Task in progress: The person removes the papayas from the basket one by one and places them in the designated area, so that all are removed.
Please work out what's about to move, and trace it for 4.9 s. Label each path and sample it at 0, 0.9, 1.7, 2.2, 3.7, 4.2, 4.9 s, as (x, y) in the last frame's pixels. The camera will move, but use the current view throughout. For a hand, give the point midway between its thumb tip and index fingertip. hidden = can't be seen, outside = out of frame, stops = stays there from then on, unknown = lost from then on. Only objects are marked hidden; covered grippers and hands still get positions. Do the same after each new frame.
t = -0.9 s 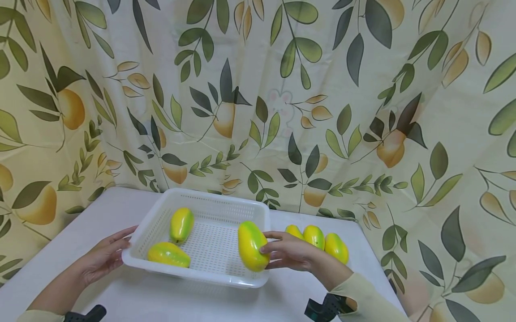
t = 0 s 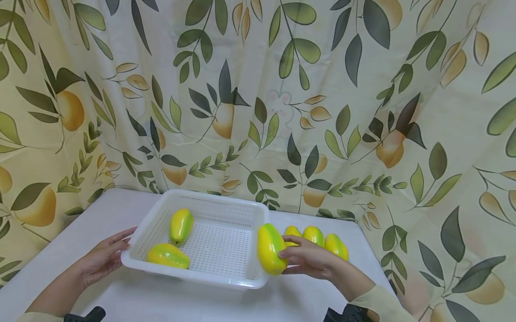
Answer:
yellow-green papaya: (272, 250) (285, 260) (289, 272) (291, 277) (292, 280) (288, 275) (288, 275)
right hand: (288, 245) (302, 256) (308, 268) (308, 273) (308, 278) (310, 275) (299, 220)

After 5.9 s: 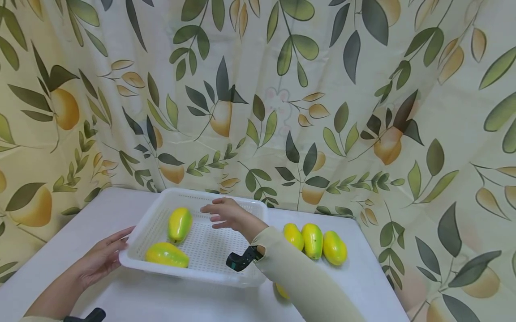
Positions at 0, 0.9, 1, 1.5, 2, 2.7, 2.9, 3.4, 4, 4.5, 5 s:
right hand: (216, 206) (205, 217) (204, 218) (200, 221) (195, 220) (192, 219) (192, 220) (191, 220) (191, 218) (191, 220) (195, 220)

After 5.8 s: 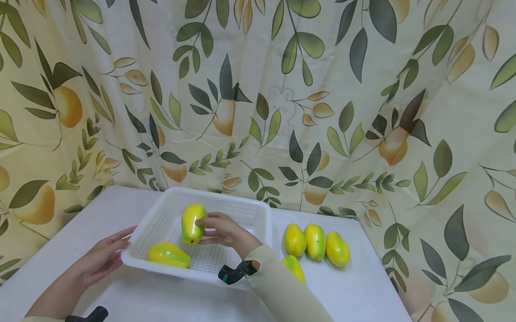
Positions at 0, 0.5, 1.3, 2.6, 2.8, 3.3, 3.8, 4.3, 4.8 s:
yellow-green papaya: (193, 224) (204, 225) (233, 227) (255, 235) (262, 235) (277, 239) (293, 246) (306, 255) (314, 264)
right hand: (208, 219) (220, 220) (249, 222) (272, 229) (279, 229) (295, 233) (312, 242) (325, 251) (333, 260)

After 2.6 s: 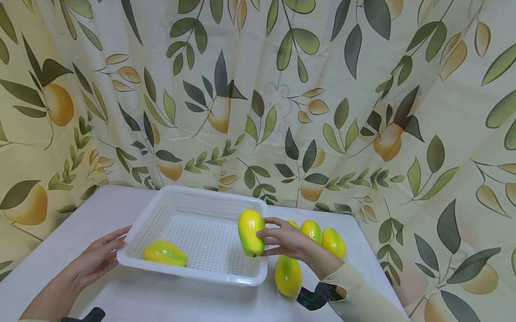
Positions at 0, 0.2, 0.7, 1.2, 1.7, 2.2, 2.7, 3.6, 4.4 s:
yellow-green papaya: (252, 233) (259, 232) (273, 235) (288, 242) (301, 250) (309, 259) (312, 267) (312, 274) (312, 276)
right hand: (268, 226) (275, 226) (291, 230) (308, 239) (321, 247) (329, 256) (332, 262) (329, 269) (336, 268)

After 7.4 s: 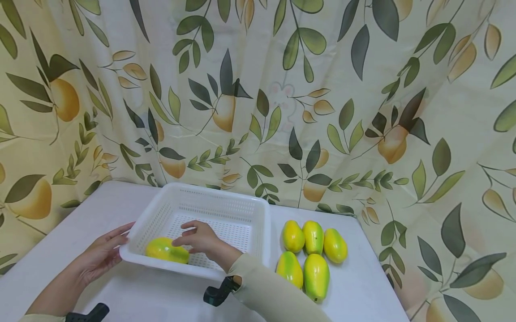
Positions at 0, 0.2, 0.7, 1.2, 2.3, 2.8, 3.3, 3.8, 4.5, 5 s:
yellow-green papaya: (168, 251) (168, 251) (168, 251) (167, 250) (170, 249) (173, 245) (178, 242) (189, 239) (207, 237) (218, 236)
right hand: (186, 235) (182, 237) (178, 242) (176, 246) (179, 244) (186, 239) (192, 235) (203, 231) (222, 231) (233, 229)

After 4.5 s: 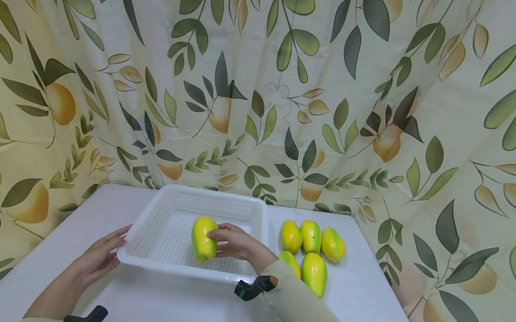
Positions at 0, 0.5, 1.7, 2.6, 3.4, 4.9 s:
yellow-green papaya: (204, 238) (215, 236) (234, 236) (261, 238) (302, 246) (339, 273)
right hand: (219, 231) (230, 229) (250, 228) (276, 230) (319, 239) (357, 266)

